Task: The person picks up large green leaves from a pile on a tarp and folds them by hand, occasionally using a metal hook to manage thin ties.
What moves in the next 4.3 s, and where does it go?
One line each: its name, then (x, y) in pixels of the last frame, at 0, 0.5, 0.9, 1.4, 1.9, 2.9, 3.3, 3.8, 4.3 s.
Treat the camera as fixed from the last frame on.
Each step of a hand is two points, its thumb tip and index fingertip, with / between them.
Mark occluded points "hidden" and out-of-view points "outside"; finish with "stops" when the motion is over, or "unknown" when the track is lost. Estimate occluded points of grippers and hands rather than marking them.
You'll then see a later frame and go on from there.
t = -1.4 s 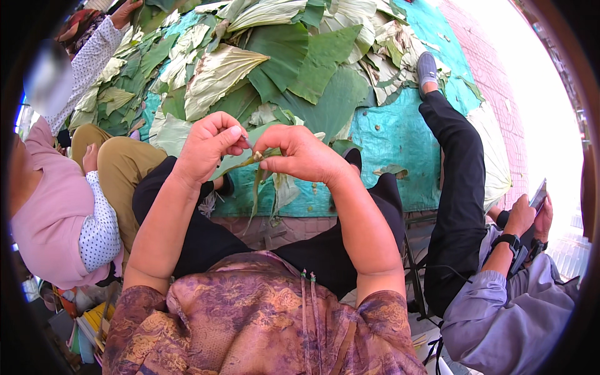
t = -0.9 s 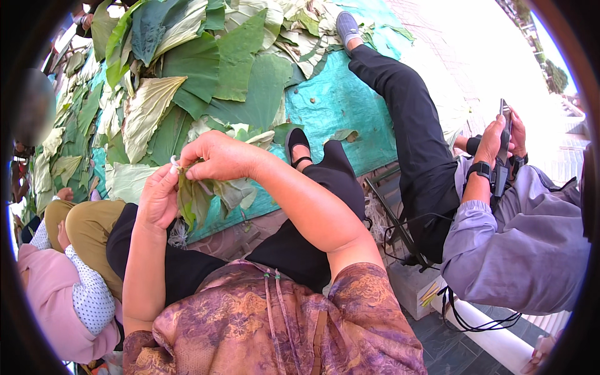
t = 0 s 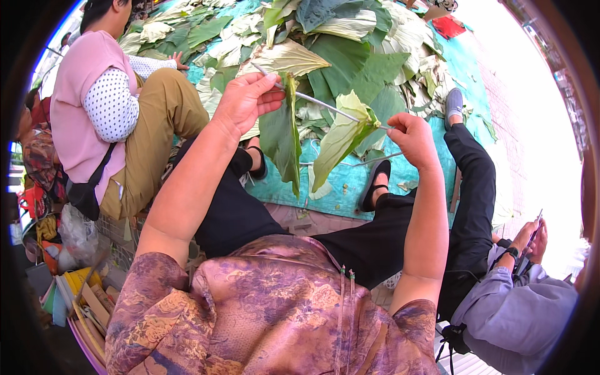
thin gray metal hook with tie: (305, 97) (298, 92) (290, 80) (279, 86) (305, 91) (357, 105) (358, 103) (363, 82) (346, 90)
bunch of folded green leaves: (309, 136) (316, 172) (279, 147) (283, 143) (308, 130) (358, 91) (361, 92) (345, 118) (331, 115)
yellow-green ribbed leaf: hidden hidden hidden hidden hidden hidden (324, 75) (324, 87) (332, 92)
left hand: (276, 79)/(282, 82) (304, 103)/(308, 110) (293, 84)/(298, 92) (274, 75)/(279, 80) (313, 97)/(311, 100) (315, 76)/(324, 64) (319, 74)/(319, 70) (329, 57)/(329, 56) (333, 79)/(335, 75)
right hand: (391, 132)/(391, 124) (333, 114)/(327, 96) (302, 113)/(300, 110) (315, 112)/(313, 102) (315, 107)/(314, 107) (358, 108)/(360, 106) (360, 106)/(361, 103) (370, 90)/(368, 93) (346, 93)/(348, 94)

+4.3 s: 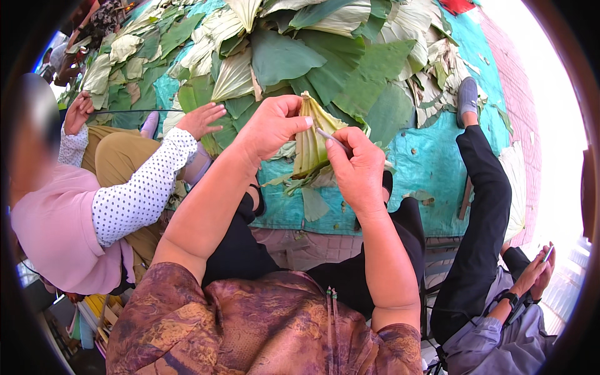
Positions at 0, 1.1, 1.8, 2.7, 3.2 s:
thin gray metal hook with tie: (332, 139) (315, 132) (318, 137) hidden hidden
bunch of folded green leaves: (312, 181) (289, 180) (283, 186) (322, 162) (302, 182)
yellow-green ribbed leaf: (314, 139) (304, 142) (308, 148) (281, 180) (274, 180)
left hand: (313, 121)/(317, 109) (308, 128)/(314, 117) (312, 136)/(319, 130) (319, 148)/(322, 146) (316, 143)/(317, 146)
right hand: (332, 144)/(335, 143) (316, 136)/(322, 143) (319, 138)/(327, 148) (336, 149)/(338, 119) (319, 163)/(321, 154)

